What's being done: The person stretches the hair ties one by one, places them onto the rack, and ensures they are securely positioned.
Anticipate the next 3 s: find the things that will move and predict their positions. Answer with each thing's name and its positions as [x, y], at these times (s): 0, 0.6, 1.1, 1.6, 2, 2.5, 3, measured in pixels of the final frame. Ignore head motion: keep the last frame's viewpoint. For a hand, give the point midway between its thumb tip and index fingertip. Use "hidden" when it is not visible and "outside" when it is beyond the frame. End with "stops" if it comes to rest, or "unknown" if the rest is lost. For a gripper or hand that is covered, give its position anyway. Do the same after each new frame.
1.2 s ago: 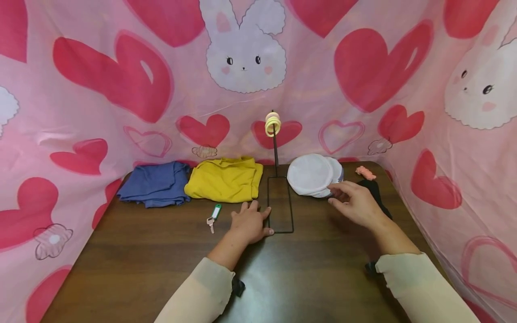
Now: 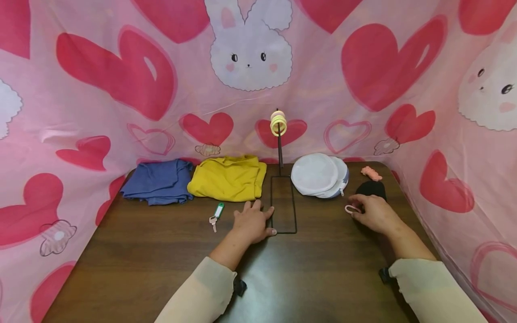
pink hair tie: [351, 209] [340, 201] [327, 192] [304, 180] [291, 172] [282, 167] [280, 147]
right hand: [352, 208] [343, 202] [325, 194] [307, 182] [296, 174] [286, 169] [285, 148]

